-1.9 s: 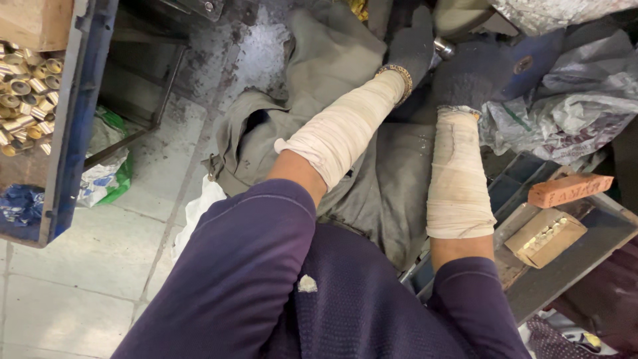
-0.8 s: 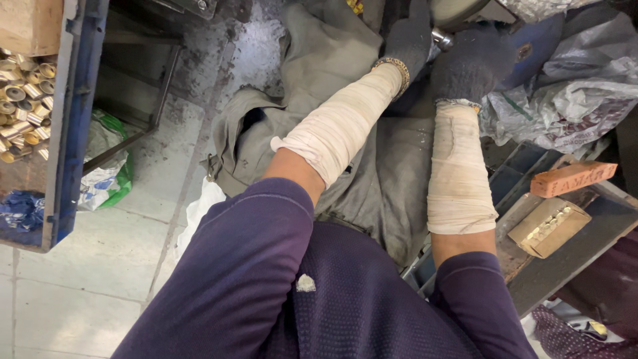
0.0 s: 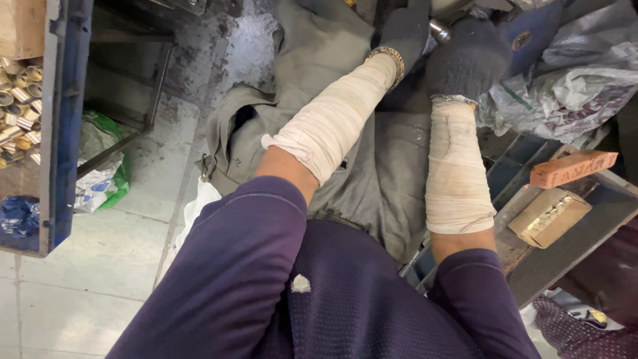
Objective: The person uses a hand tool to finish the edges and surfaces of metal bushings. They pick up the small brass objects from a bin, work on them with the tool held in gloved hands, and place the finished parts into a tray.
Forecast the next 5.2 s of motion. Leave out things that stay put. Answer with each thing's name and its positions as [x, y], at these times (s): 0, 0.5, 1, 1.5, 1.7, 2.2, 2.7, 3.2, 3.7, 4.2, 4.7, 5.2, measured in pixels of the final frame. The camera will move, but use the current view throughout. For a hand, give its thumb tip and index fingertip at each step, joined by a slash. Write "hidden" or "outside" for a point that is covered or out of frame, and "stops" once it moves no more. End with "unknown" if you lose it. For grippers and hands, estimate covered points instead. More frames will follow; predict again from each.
wooden-handled holder tool: [444, 35] [443, 37] [442, 37] [443, 31] [443, 49] [379, 275] [370, 286] [405, 192] [455, 47] [450, 36] [440, 34] [443, 36]
brass bushing: [435, 27] [435, 29] [433, 29] [435, 22] [437, 35] [412, 231] [398, 246] [421, 160] [444, 37] [439, 27] [428, 24] [432, 27]
small white rag: hidden hidden hidden hidden hidden [403, 189] [376, 199] [405, 108] [423, 49] [418, 40] [413, 37] [411, 37]
left hand: [428, 14]/[426, 27] [429, 16]/[423, 24] [430, 8]/[422, 13] [430, 22]/outside [439, 28]/outside [407, 59]/[429, 71] [386, 61]/[411, 64] [464, 147]/[444, 138] [429, 47]/[429, 4] [427, 35]/[412, 23] [420, 37]/[405, 29] [415, 32]/[403, 33]
right hand: [451, 37]/[459, 34] [449, 39]/[458, 36] [450, 37]/[457, 35] [447, 37]/[456, 32] [439, 54]/[448, 51] [385, 261]/[350, 245] [373, 281]/[334, 251] [396, 186]/[389, 160] [461, 52]/[462, 43] [458, 47]/[460, 47] [452, 51]/[454, 46] [451, 46]/[455, 45]

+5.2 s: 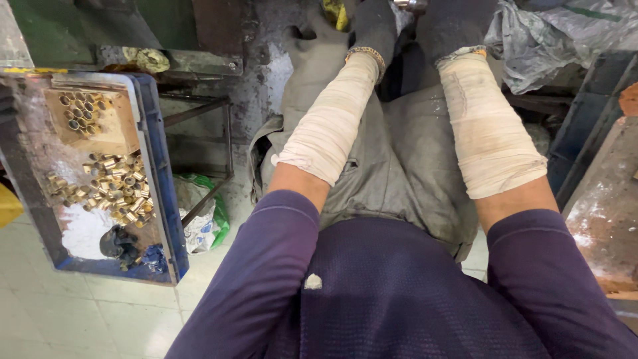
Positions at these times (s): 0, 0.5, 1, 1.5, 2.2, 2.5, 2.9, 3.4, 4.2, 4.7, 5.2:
wooden-handled holder tool: [419, 4] [417, 4] [420, 3] [417, 3] [415, 4] outside [410, 15] [318, 166] [92, 169] [101, 168] [106, 161]
brass bushing: [403, 2] [402, 1] outside outside [399, 1] outside outside [342, 144] [71, 147] hidden hidden
small white rag: [401, 17] [401, 16] [404, 15] [403, 16] [403, 17] [393, 7] outside [305, 171] hidden hidden hidden
left hand: [402, 11]/[392, 17] [404, 7]/[396, 17] [412, 5]/[399, 15] [408, 5]/[395, 11] [405, 13]/[391, 14] outside outside [332, 176]/[315, 145] [117, 182]/[101, 182] [120, 181]/[107, 181] [128, 172]/[114, 172]
right hand: [430, 9]/[435, 6] [432, 14]/[437, 12] [429, 14]/[437, 10] [431, 12]/[435, 10] [428, 11]/[432, 2] [423, 4]/outside [385, 37]/[380, 13] [269, 211]/[271, 138] [316, 154]/[311, 103] [313, 151]/[311, 104] [317, 151]/[314, 112]

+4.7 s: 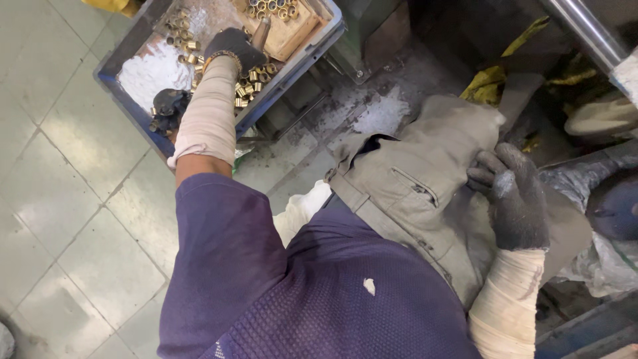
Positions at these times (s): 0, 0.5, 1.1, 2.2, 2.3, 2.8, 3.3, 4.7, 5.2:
wooden-handled holder tool: [259, 37] [280, 38] [476, 201] [526, 186] [509, 185] [456, 203] [491, 220] [505, 229] [504, 223]
brass bushing: hidden hidden hidden hidden [259, 93] [437, 157] [479, 188] [513, 232] [509, 226]
orange polishing compound bar: outside outside outside outside outside outside outside outside [557, 166]
small white rag: hidden hidden [404, 157] [225, 98] [246, 98] [412, 163] [452, 189] [496, 218] [493, 214]
left hand: [262, 59]/[248, 48] [285, 60]/[271, 49] [414, 172]/[415, 150] [243, 101]/[230, 96] [267, 100]/[256, 91] [433, 168]/[443, 156] [473, 203]/[485, 185] [506, 234]/[525, 220] [504, 231]/[524, 213]
right hand: [508, 178]/[496, 148] [502, 180]/[497, 155] [453, 206]/[456, 170] [487, 191]/[497, 163] [471, 191]/[492, 160] [433, 214]/[459, 173] [462, 227]/[511, 183] outside [582, 162]/[563, 149]

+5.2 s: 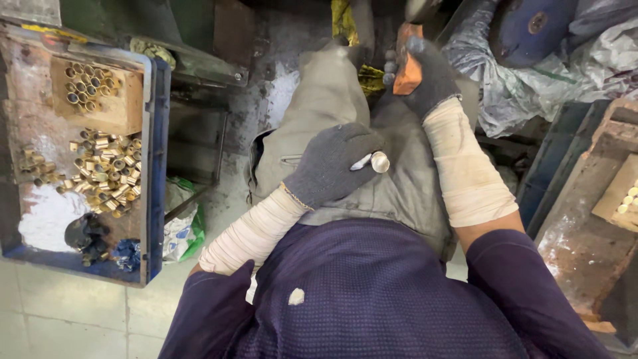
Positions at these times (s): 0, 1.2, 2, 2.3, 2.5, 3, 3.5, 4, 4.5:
wooden-handled holder tool: [375, 163] [395, 152] [445, 79] [441, 50] [427, 51] [425, 53] [429, 71] [448, 50] [420, 48]
brass bushing: [380, 162] [382, 154] [436, 69] [421, 44] [409, 46] [410, 48] [431, 59] [456, 36] [404, 44]
orange polishing compound bar: [408, 58] [619, 127] stops
small white rag: [361, 162] [366, 154] [343, 56] [391, 34] [383, 51] [388, 57] [386, 54] [386, 43] [387, 54]
left hand: [380, 168]/[382, 143] [399, 165]/[404, 152] [352, 64]/[353, 36] [387, 10]/[400, 6] [391, 14]/[400, 31] [390, 19]/[401, 46] [394, 21]/[401, 27] [382, 7]/[402, 21] [398, 16]/[397, 39]
right hand: [421, 41]/[404, 37] [518, 83]/[579, 44] [432, 88]/[439, 61] [425, 55]/[433, 40] [413, 55]/[420, 41] [409, 57]/[411, 40] [405, 85]/[405, 72] [418, 62]/[418, 49] [413, 52]/[412, 36]

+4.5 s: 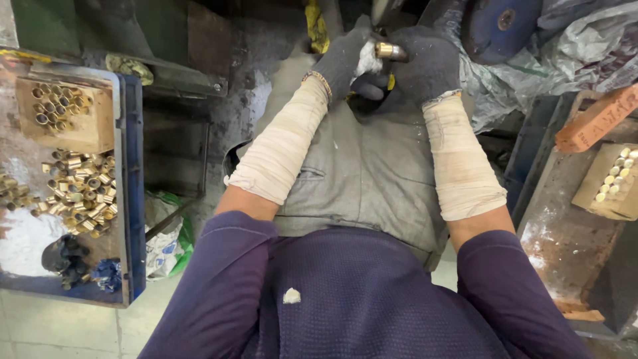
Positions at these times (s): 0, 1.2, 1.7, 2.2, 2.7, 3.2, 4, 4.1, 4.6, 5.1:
brass bushing: [384, 50] [379, 48] [381, 49] [379, 49] [382, 48] [381, 46] [382, 46] [383, 47] [396, 44] [380, 39]
small white rag: [368, 60] [379, 61] [378, 60] [372, 60] hidden hidden hidden hidden [364, 48] [379, 54]
left hand: [376, 22]/[378, 44] [380, 54]/[360, 36] [379, 59]/[363, 32] [374, 44]/[371, 41] [379, 53]/[367, 37] [377, 51]/[367, 36] [378, 56]/[370, 40] [379, 54]/[370, 38] [370, 38]/[368, 38] [380, 50]/[366, 36]
right hand: [393, 57]/[392, 41] [400, 47]/[401, 43] [393, 53]/[394, 46] [387, 50]/[388, 44] [408, 50]/[409, 48] [406, 50]/[407, 46] [403, 51]/[405, 48] [397, 53]/[402, 46] [385, 73]/[386, 60] [397, 42]/[403, 40]

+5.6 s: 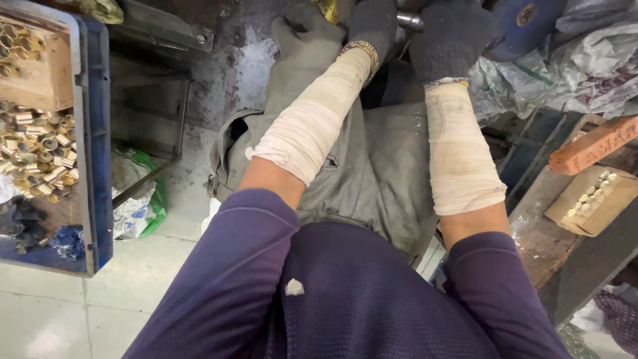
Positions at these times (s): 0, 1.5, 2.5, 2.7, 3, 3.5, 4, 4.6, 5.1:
brass bushing: [404, 18] [405, 17] [407, 17] [404, 16] [401, 18] [404, 18] [401, 16] [402, 14] [410, 5]
left hand: [403, 27]/[390, 21] [408, 24]/[392, 16] [402, 29]/[393, 13] [397, 25]/[388, 11] [396, 27]/[389, 14] [403, 32]/[391, 15] [402, 25]/[387, 3] outside/[401, 19] outside/[395, 9]
right hand: [431, 27]/[432, 27] [426, 26]/[435, 25] [420, 25]/[423, 22] [426, 29]/[430, 27] [422, 28]/[430, 26] [424, 23]/[424, 21] [422, 21]/[422, 22] [427, 20]/[432, 20] [434, 10]/[434, 13]

